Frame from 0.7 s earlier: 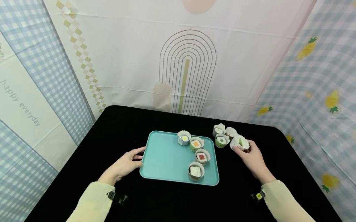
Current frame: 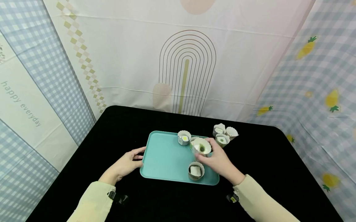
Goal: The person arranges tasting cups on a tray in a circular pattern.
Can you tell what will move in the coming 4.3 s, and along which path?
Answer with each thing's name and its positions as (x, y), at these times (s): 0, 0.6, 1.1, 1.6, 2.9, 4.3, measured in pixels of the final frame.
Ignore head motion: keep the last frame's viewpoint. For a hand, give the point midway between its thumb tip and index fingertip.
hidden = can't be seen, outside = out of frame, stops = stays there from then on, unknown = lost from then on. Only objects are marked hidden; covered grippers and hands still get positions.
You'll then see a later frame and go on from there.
white paper cup with green garnish: (201, 148) (180, 161) (179, 166) stops
right hand: (199, 147) (178, 160) (177, 167) (178, 169) (228, 139) (221, 141)

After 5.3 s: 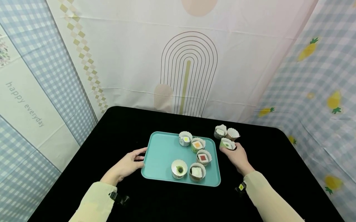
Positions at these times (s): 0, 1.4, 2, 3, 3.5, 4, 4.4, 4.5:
green paper cup with green-dotted white square: (227, 146) (201, 145) (177, 149) (171, 156) (169, 158) stops
right hand: (226, 146) (199, 144) (176, 149) (170, 156) (169, 158) (170, 157) (170, 156) (172, 154)

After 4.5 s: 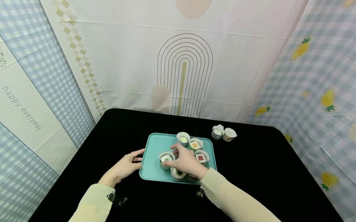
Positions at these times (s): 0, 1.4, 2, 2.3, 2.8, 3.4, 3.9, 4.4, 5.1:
white and tan patterned paper cup: (229, 134) (229, 134) (230, 134) (230, 134) (229, 135) (230, 136) (236, 138) (225, 132) (180, 136)
right hand: (169, 154) (236, 135) (232, 135) (230, 135) (227, 136) (228, 138) (236, 138) (223, 132) (179, 138)

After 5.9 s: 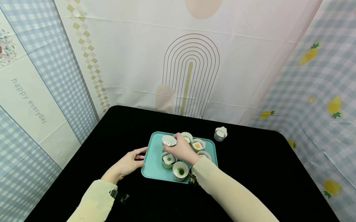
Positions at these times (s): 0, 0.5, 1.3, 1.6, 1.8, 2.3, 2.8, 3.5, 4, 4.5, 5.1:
right hand: (170, 142) (169, 142) (169, 146) (171, 144) (179, 139) (213, 128) (225, 130) (225, 132) (221, 133) (221, 135) (225, 138)

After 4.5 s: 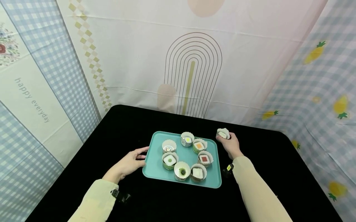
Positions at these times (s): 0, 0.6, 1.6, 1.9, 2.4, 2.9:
gray paper cup with white square: (223, 135) (227, 138) (191, 125) (179, 128) (176, 130) (175, 132)
right hand: (223, 135) (227, 138) (190, 126) (179, 129) (175, 130) (175, 133)

